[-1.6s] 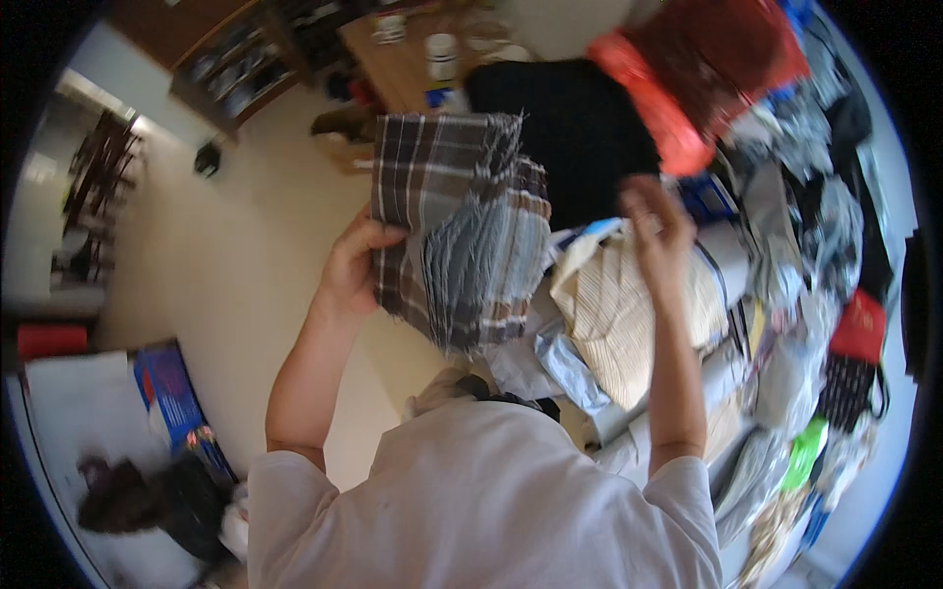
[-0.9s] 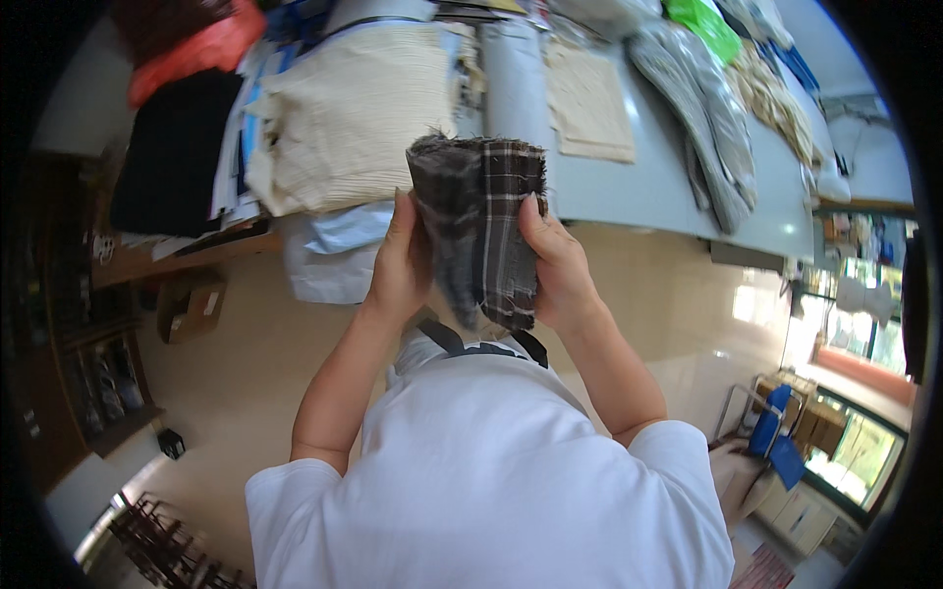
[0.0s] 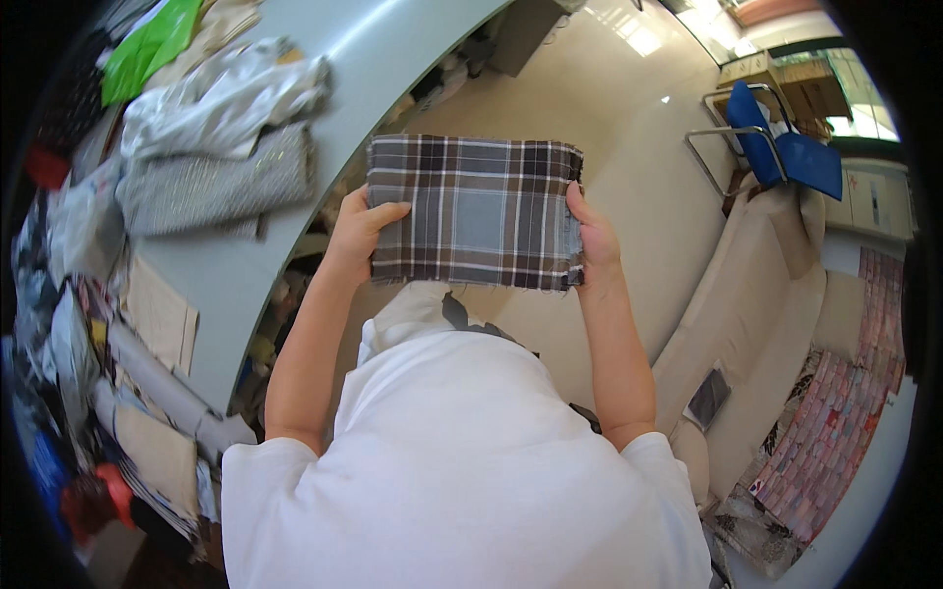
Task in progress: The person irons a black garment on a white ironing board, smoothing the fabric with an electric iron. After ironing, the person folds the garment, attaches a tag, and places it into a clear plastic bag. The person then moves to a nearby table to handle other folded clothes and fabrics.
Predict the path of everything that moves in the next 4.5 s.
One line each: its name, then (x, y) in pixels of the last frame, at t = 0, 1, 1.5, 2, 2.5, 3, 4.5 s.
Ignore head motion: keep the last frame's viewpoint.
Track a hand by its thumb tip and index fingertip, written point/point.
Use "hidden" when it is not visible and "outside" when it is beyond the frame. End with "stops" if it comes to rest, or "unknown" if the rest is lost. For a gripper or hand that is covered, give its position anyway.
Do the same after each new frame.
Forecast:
folded brown and gray plaid fabric: (474, 212) (632, 53) outside hidden hidden hidden hidden
left hand: (406, 202)/(411, 189) (554, 37)/(550, 40) outside (572, 37)/(572, 41) (622, 66)/(617, 69) (602, 149)/(595, 146) (172, 532)/(172, 542)
right hand: (573, 181)/(541, 182) (643, 46)/(633, 49) outside (598, 3)/(597, 7) (602, 8)/(600, 13) (538, 45)/(537, 51) (280, 245)/(286, 250)

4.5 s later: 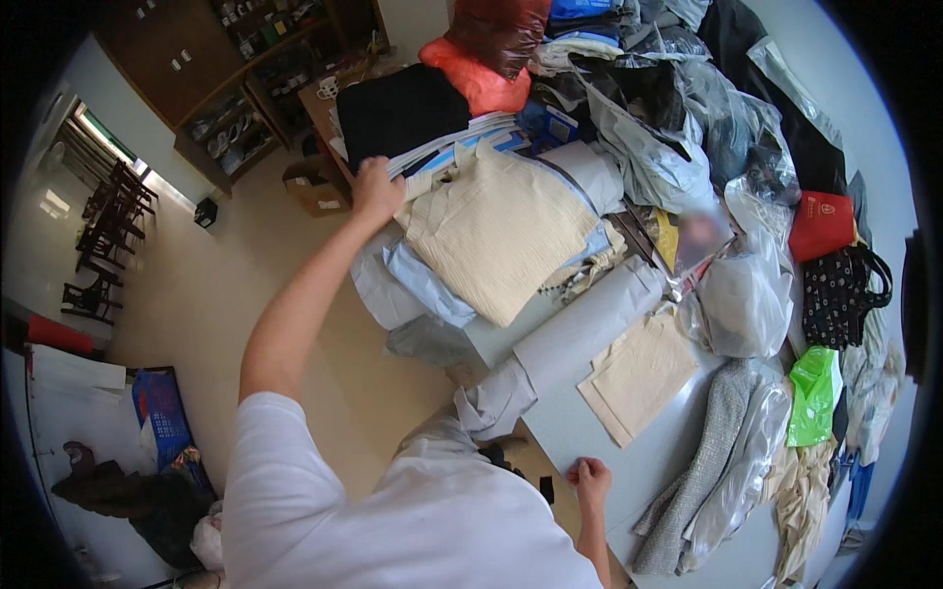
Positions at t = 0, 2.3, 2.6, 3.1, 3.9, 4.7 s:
white plastic bag with blue and red print: (744, 299) (744, 299) (744, 299) (744, 299) (749, 313) (741, 333)
left hand: (395, 177)/(382, 160) (415, 202)/(414, 170) (539, 402)/(560, 381) (721, 364)/(747, 339) (713, 362)/(720, 359) (733, 319)/(741, 310)
right hand: (583, 462)/(577, 463) (504, 495)/(499, 494) (542, 529)/(539, 525) (612, 558)/(611, 553) (746, 327)/(753, 313) (791, 385)/(794, 380)

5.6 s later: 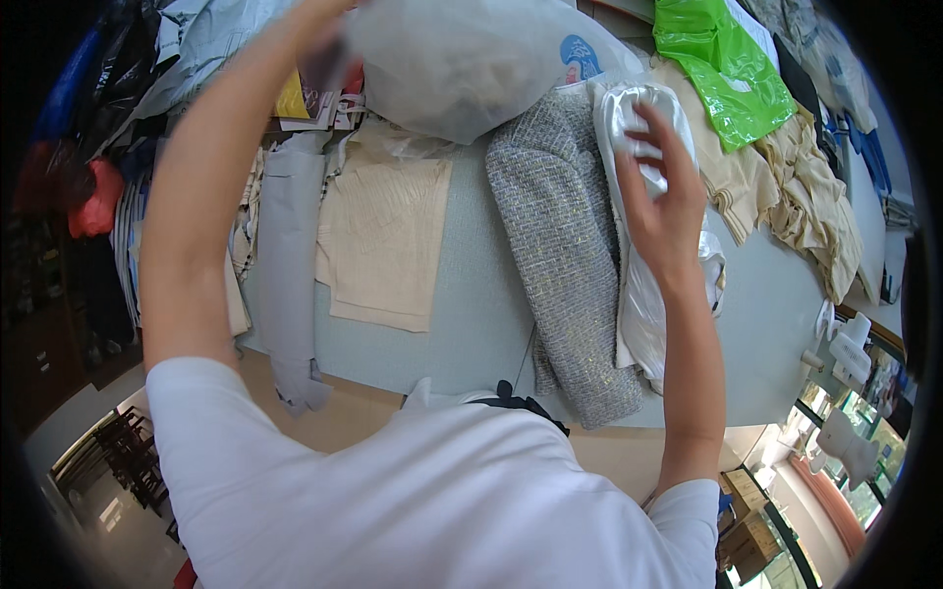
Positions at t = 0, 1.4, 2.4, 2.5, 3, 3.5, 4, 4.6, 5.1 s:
white plastic bag with blue and red print: (471, 62) (440, 10) (440, 10) (440, 10) (440, 10) (440, 10) hidden hidden hidden
gray tweed jacket with white satin lining: (601, 250) (684, 378) (701, 366) (707, 367) (776, 481) (793, 479) (793, 494) (809, 495) (826, 472)
left hand: outside (635, 277)/(660, 274) (698, 306)/(687, 261) (692, 308)/(685, 272) (776, 449)/(779, 434) (805, 451)/(803, 447) (809, 472)/(804, 475) (814, 489)/(809, 488) (830, 473)/(829, 470)
right hand: (616, 159)/(639, 112) (784, 420)/(787, 406) (732, 441)/(728, 425) (734, 455)/(729, 438) (767, 534)/(772, 519) (776, 525)/(781, 514) (773, 529)/(777, 523) (811, 501)/(810, 494) (814, 489)/(816, 484)

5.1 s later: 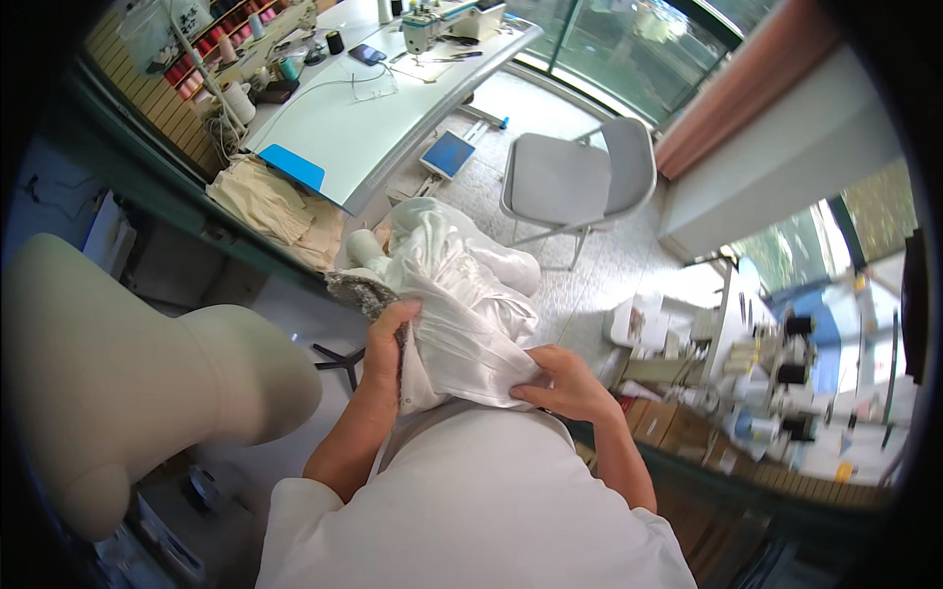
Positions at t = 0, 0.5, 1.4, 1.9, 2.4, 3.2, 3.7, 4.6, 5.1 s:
gray tweed jacket with white satin lining: (442, 309) (425, 174) (326, 156) stops
rimless eyeglasses: (374, 85) (374, 85) (374, 85) (374, 85) (374, 85) (374, 85) (380, 104) (416, 102) (460, 95)
left hand: (413, 306)/(428, 294) (374, 174)/(372, 173) (337, 150)/(319, 174) (258, 101)/(253, 112) (173, 100)/(172, 107) (322, 104)/(308, 98) (407, 107)/(404, 106) (477, 183)/(470, 185) (477, 164)/(477, 165)
right hand: (516, 391)/(513, 363) (515, 214)/(503, 210) (387, 94)/(383, 90) (358, 74)/(369, 61) (360, 73)/(370, 62) (376, 82)/(373, 69) (402, 111)/(402, 108) (437, 94)/(434, 90) (460, 85)/(457, 80)

